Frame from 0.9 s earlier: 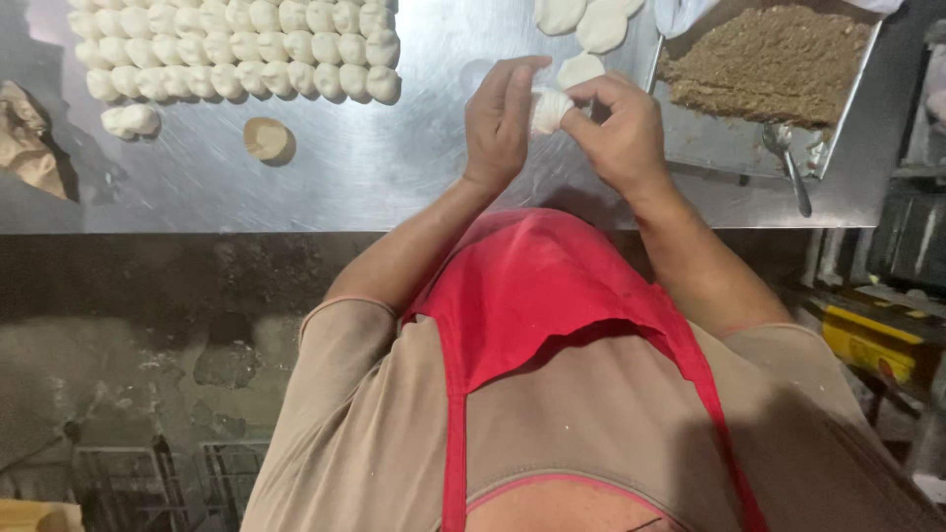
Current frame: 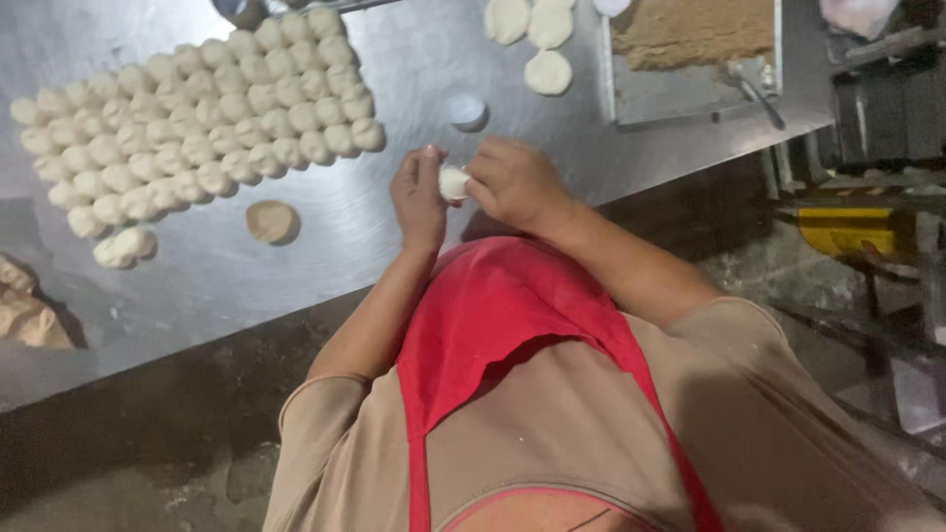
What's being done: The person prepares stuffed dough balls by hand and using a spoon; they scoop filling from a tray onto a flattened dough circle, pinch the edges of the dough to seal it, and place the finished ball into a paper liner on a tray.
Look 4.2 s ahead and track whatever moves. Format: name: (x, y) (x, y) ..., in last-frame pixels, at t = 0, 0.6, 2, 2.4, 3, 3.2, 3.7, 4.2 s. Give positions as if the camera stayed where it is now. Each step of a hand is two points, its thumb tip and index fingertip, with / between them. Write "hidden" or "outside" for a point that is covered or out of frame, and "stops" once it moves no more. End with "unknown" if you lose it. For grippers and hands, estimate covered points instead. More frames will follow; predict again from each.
stuffed white dough ball: (454, 183) (429, 191) hidden outside (573, 15) (573, 15) hidden hidden
left hand: (429, 153)/(446, 160) (430, 143)/(450, 150) (365, 283)/(357, 271) (373, 290)/(362, 279) (590, 215)/(578, 185) (604, 147)/(589, 116) (544, 132)/(518, 95) (569, 169)/(522, 121)
right hand: (466, 187)/(471, 179) (469, 193)/(446, 162) outside outside (437, 261)/(416, 264) (436, 281)/(415, 282) (442, 290)/(425, 284) (427, 297)/(412, 296)

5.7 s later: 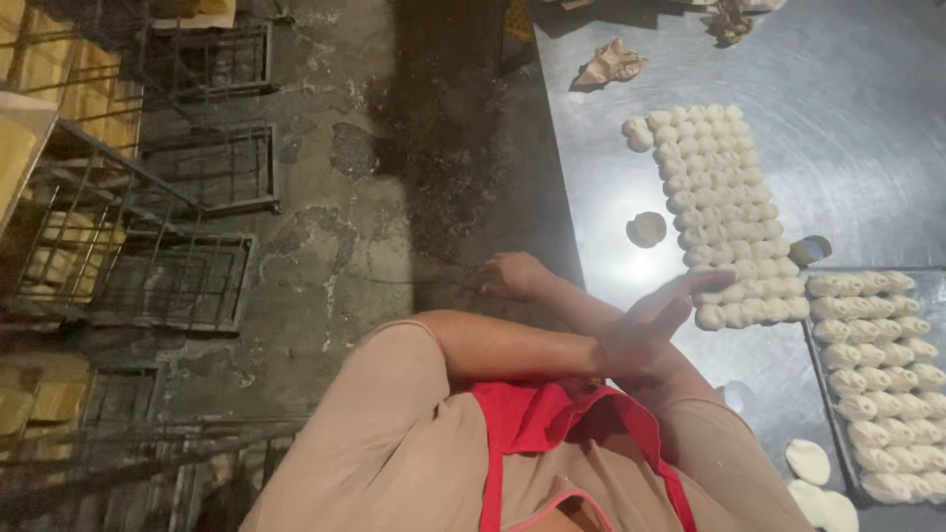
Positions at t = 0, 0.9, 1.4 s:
left hand: (686, 299)/(723, 277) (761, 360)/(786, 330) (760, 363)/(779, 345)
right hand: (483, 286)/(478, 265) (554, 310)/(587, 257) (558, 344)/(575, 285)

